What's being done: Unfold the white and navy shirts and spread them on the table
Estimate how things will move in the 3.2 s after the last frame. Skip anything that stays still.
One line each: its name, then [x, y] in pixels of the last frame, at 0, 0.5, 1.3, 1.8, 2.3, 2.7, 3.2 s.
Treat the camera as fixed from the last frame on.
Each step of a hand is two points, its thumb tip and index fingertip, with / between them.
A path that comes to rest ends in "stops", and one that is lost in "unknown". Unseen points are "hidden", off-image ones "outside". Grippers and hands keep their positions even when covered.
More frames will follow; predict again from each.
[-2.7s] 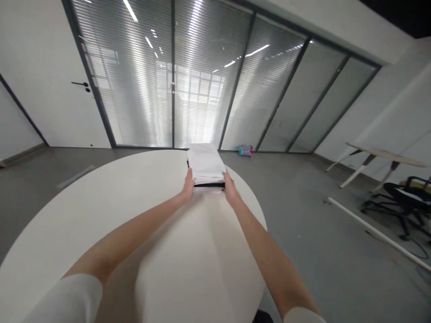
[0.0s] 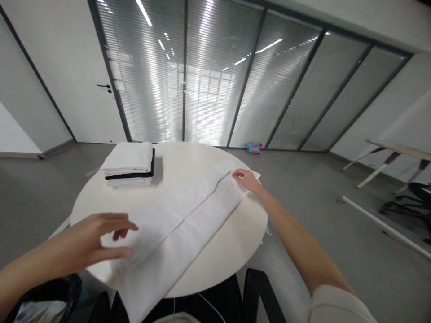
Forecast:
white shirt: [182, 229] [182, 231] [188, 243] [189, 246] [188, 243] [190, 239] [184, 232]
left hand: [129, 248]/[134, 235] [184, 194]/[181, 202] [183, 206]/[178, 196] [209, 178]/[209, 184] [205, 188]/[203, 189] [212, 201]/[205, 203] [120, 149]/[109, 150]
right hand: [236, 178]/[232, 177] [224, 190]/[217, 187] [255, 192]/[252, 191] [233, 185]/[227, 184] unknown

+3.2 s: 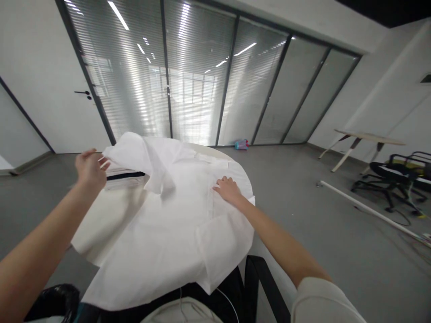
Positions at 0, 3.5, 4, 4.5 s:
white shirt: [178, 220] hidden [200, 193] [199, 166]

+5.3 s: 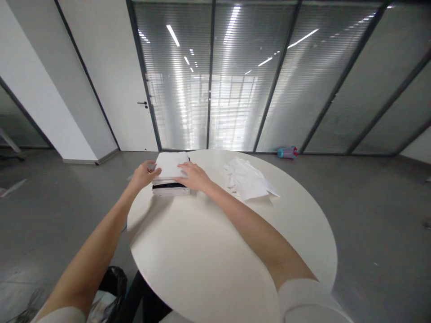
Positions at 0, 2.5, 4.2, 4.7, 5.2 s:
pinkish white shirt: [170, 166] [226, 252] [237, 246] [246, 276] [240, 272]
left hand: [160, 169]/[155, 165] [205, 244]/[207, 235] [229, 311]/[222, 319] [233, 287]/[233, 282] [218, 238]/[217, 238]
right hand: [175, 180]/[178, 168] [271, 230]/[268, 228] [305, 164]/[306, 162] [285, 185]/[275, 176] unknown

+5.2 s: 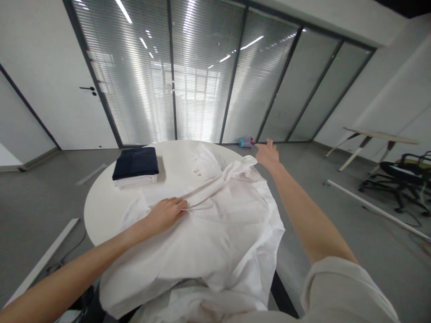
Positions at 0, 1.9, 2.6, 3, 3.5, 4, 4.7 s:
pinkish white shirt: [205, 233] [213, 176] [215, 182] [247, 102] [205, 155] [196, 146] [196, 146]
navy shirt: [136, 162] [136, 162] [136, 162] [136, 162] [135, 161] [147, 167] [186, 235]
left hand: [185, 210]/[184, 212] [196, 176]/[197, 166] [213, 185]/[207, 159] [154, 164]/[153, 148] [127, 171]/[129, 169] [147, 160]/[152, 153] [164, 234]/[177, 219]

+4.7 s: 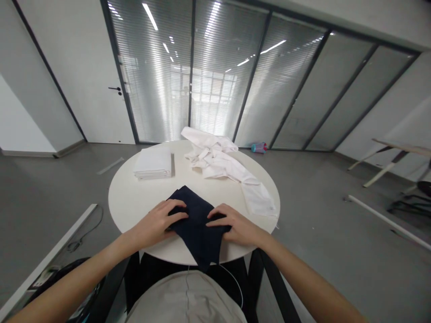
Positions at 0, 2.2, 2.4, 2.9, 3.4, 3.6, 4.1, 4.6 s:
navy shirt: [198, 224] [197, 219] [193, 228] [207, 228] [202, 216] [190, 197] [193, 158] [190, 184]
left hand: [177, 223]/[190, 211] outside/[200, 322] [200, 212]/[206, 215] [200, 221]/[200, 216] [191, 166]/[194, 160] [185, 153]/[178, 137] [177, 133]/[166, 111] [205, 150]/[196, 130]
right hand: [216, 232]/[206, 227] [202, 177]/[197, 159] [206, 211]/[202, 204] [258, 247]/[269, 257] [228, 168]/[218, 166] [229, 136]/[221, 130] [207, 105]/[199, 97] [191, 181]/[194, 160]

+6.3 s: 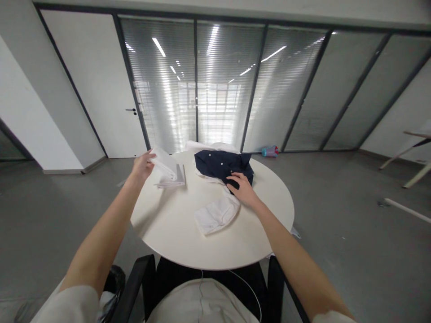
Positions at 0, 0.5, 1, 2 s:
white shirt: [165, 167] [203, 212] [192, 211] [202, 222]
left hand: [159, 153]/[158, 150] [189, 245]/[198, 227] [152, 205]/[153, 200] [101, 208]/[98, 198]
right hand: [228, 184]/[226, 179] [216, 213]/[205, 203] [242, 201]/[235, 204] [318, 186]/[313, 193]

